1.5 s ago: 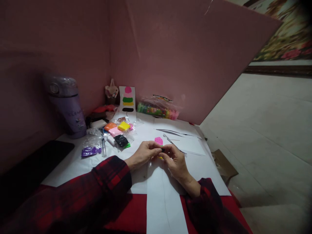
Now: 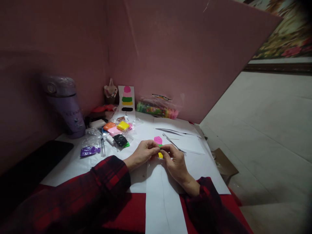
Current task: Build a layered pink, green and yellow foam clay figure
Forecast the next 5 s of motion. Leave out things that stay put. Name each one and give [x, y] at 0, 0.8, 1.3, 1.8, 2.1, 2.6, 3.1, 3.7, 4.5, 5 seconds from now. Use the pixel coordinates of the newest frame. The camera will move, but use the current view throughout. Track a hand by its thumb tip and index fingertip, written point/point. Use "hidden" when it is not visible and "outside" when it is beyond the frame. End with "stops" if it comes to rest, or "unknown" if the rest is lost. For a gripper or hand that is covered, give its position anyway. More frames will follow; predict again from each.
right hand: [163, 150]/[160, 150] [162, 149]/[160, 150] [162, 151]/[158, 151] [161, 152]/[158, 152] stops

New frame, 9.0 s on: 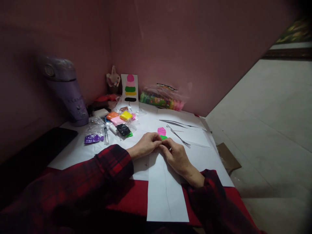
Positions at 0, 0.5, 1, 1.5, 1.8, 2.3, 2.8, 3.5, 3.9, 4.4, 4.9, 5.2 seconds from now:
left hand: [164, 143]/[162, 144] [163, 142]/[162, 144] [164, 142]/[162, 144] [163, 142]/[161, 144] [163, 143]/[162, 144] [163, 143]/[162, 144] [166, 139]/[161, 140] [167, 141]/[164, 141] [168, 140]/[162, 142] [168, 138]/[163, 142] [166, 140]/[162, 139] [162, 133]/[160, 135]
right hand: [162, 145]/[160, 146] [162, 145]/[160, 146] [161, 145]/[160, 146] [162, 145]/[160, 145] [162, 145]/[160, 145] [161, 146]/[159, 146] [165, 142]/[163, 143] [165, 141]/[163, 141] [164, 143]/[163, 141] [165, 142]/[161, 141] [166, 142]/[163, 141] [170, 138]/[169, 137]

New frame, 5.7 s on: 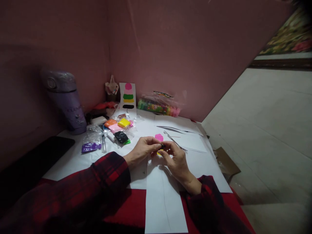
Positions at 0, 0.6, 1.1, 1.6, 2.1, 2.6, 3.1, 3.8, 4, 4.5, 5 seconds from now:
left hand: [165, 145]/[162, 147] [164, 145]/[159, 145] [163, 145]/[162, 143] [165, 146]/[162, 146] [161, 140]/[158, 142] [166, 148]/[164, 147] [164, 143]/[160, 146] [164, 145]/[162, 149] [164, 145]/[160, 151] [160, 138]/[158, 141] [165, 145]/[161, 148]
right hand: [161, 150]/[160, 145] [162, 149]/[161, 146] [162, 148]/[162, 143] [163, 148]/[161, 146] [168, 143]/[169, 144] [162, 149]/[160, 146] [163, 147]/[162, 146] [161, 149]/[162, 144] [161, 149]/[161, 148] [166, 144]/[166, 145] [161, 149]/[161, 148]

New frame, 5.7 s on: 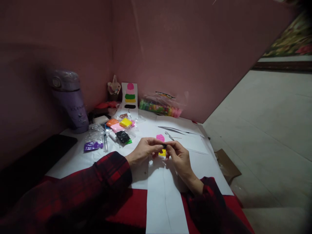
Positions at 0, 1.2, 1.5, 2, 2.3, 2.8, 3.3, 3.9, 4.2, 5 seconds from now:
left hand: [165, 146]/[164, 144] [166, 147]/[165, 147] [165, 145]/[162, 147] [165, 146]/[164, 145] [166, 146]/[164, 147] [165, 146]/[161, 146] [166, 147]/[165, 143] [160, 142]/[158, 142] [165, 147]/[165, 144] [165, 148]/[162, 147]

